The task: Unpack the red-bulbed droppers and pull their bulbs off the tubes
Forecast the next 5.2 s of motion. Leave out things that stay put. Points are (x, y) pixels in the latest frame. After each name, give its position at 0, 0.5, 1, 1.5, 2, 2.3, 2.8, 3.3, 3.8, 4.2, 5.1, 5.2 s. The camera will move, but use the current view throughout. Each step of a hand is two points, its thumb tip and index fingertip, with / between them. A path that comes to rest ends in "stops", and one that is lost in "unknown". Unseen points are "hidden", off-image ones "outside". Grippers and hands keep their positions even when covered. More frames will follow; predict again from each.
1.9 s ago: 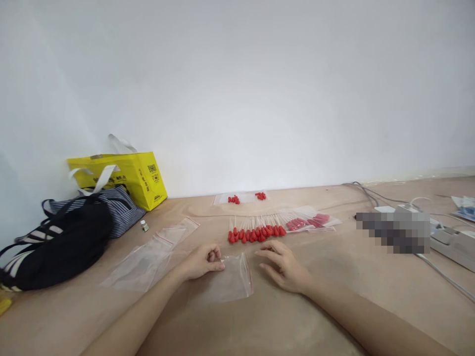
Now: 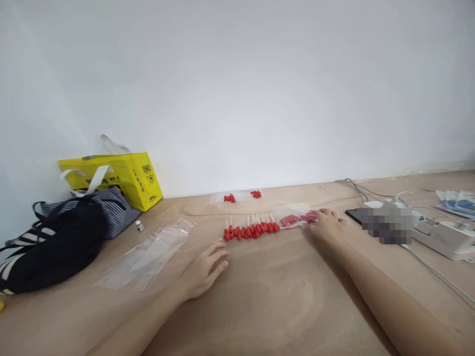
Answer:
clear zip bag: (313, 216) (317, 210) (233, 272) (226, 272) (229, 273) (230, 278) (230, 277) (230, 278) (231, 277) (232, 280) (232, 272) (233, 271)
left hand: (225, 262)/(230, 256) (232, 265)/(237, 260) (220, 252)/(226, 239) (237, 278)/(237, 249) (237, 262)/(245, 248) (247, 257)/(256, 260) (247, 258)/(250, 264) (248, 258)/(249, 265) (247, 255)/(248, 264) (249, 259)/(250, 264) (230, 287)/(234, 255) (232, 286)/(236, 254)
right hand: (314, 222)/(310, 214) (328, 204)/(324, 205) (252, 270)/(251, 276) (252, 260)/(256, 261) (254, 262)/(252, 272) (253, 261)/(253, 273) (255, 261)/(255, 273) (256, 261)/(254, 274) (252, 262)/(250, 269) (252, 262)/(253, 271) (252, 266)/(251, 265) (249, 269)/(251, 268)

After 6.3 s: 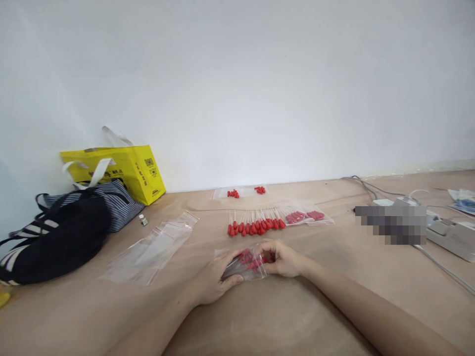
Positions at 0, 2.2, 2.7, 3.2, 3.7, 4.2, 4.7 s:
bunch of red-bulbed droppers: (247, 262) (220, 228) (226, 229) stops
small bunch of red-bulbed droppers: hidden (240, 258) (240, 258) (240, 258) (241, 261) (251, 266) (273, 266)
left hand: (241, 279)/(246, 252) (228, 221)/(223, 227) (228, 224)/(225, 226) (230, 242)/(230, 244) (237, 279)/(241, 254) stops
right hand: (260, 273)/(257, 265) (265, 249)/(265, 253) (271, 255)/(266, 257) (259, 261)/(264, 264) (251, 268)/(249, 256) (255, 277)/(259, 267) (281, 275)/(280, 265)

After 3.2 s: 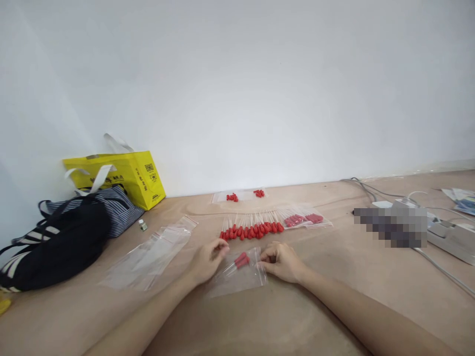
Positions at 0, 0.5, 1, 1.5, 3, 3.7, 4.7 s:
clear zip bag: (237, 273) (238, 273) (241, 273) (245, 273) (239, 271) (242, 272) (174, 255)
small bunch of red-bulbed droppers: (238, 262) (240, 265) (250, 271) (271, 270) hidden (224, 234) (224, 234)
left hand: (228, 246)/(228, 248) (235, 284)/(239, 258) stops
right hand: (257, 265)/(262, 268) (250, 272)/(248, 260) (254, 282)/(258, 271) (280, 279)/(278, 269) (264, 249)/(269, 251) (255, 269)/(261, 269) (262, 260)/(262, 261)

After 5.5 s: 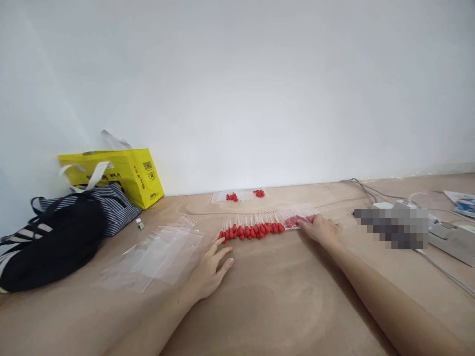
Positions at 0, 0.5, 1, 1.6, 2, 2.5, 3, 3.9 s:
clear zip bag: (296, 221) (309, 216) (259, 257) (237, 270) (238, 270) (238, 271) (235, 281) (237, 280)
bunch of red-bulbed droppers: hidden (313, 215) (268, 260) (243, 276) stops
left hand: (231, 259)/(233, 251) (231, 261)/(234, 253) (225, 249)/(230, 236) (244, 289)/(244, 249) (244, 289)/(244, 248) (244, 288)/(243, 249) (248, 262)/(256, 254) (252, 256)/(260, 257)
right hand: (300, 222)/(311, 225) (326, 205)/(324, 205) (277, 232)/(280, 234) (258, 252)/(260, 256) (260, 259)/(260, 268) (259, 264)/(258, 267) (257, 264)/(260, 269) (258, 260)/(260, 267)

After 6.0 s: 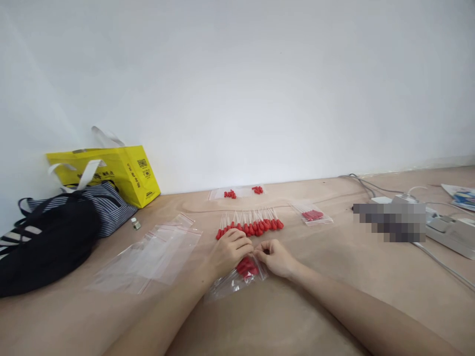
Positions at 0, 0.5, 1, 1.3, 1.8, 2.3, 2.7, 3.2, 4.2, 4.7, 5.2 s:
bunch of red-bulbed droppers: (245, 272) (245, 275) (248, 269) (247, 277) (244, 276) (248, 273) (254, 262) (281, 234) (274, 222) stops
left hand: (252, 251)/(254, 254) (252, 255)/(249, 262) (249, 258)/(254, 247) (244, 289)/(244, 255) (243, 287)/(242, 249) stops

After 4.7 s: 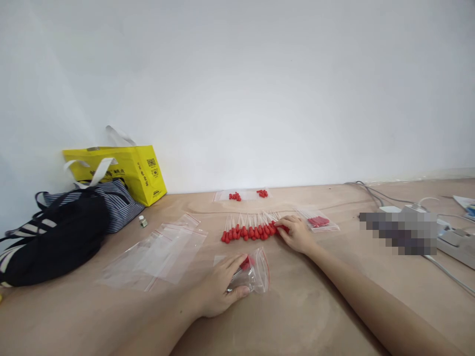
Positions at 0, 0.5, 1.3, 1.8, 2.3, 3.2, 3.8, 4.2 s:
clear zip bag: (246, 273) (245, 273) (244, 282) (248, 268) (243, 276) (241, 272) (247, 263) (246, 265)
small bunch of red-bulbed droppers: (243, 265) (243, 265) (252, 285) (247, 272) (243, 280) (226, 269) (190, 231) (218, 229)
left hand: (248, 290)/(248, 256) (246, 290)/(248, 255) (235, 264)/(233, 266) (240, 279)/(243, 274) (237, 286)/(239, 274) (223, 274)/(228, 274) (193, 236)/(193, 233) (223, 230)/(221, 232)
right hand: (281, 229)/(275, 228) (279, 243)/(276, 243) (263, 290)/(259, 273) (265, 287)/(271, 280) (260, 285)/(256, 267) (261, 269)/(263, 268) (271, 261)/(273, 263) (271, 261)/(272, 264)

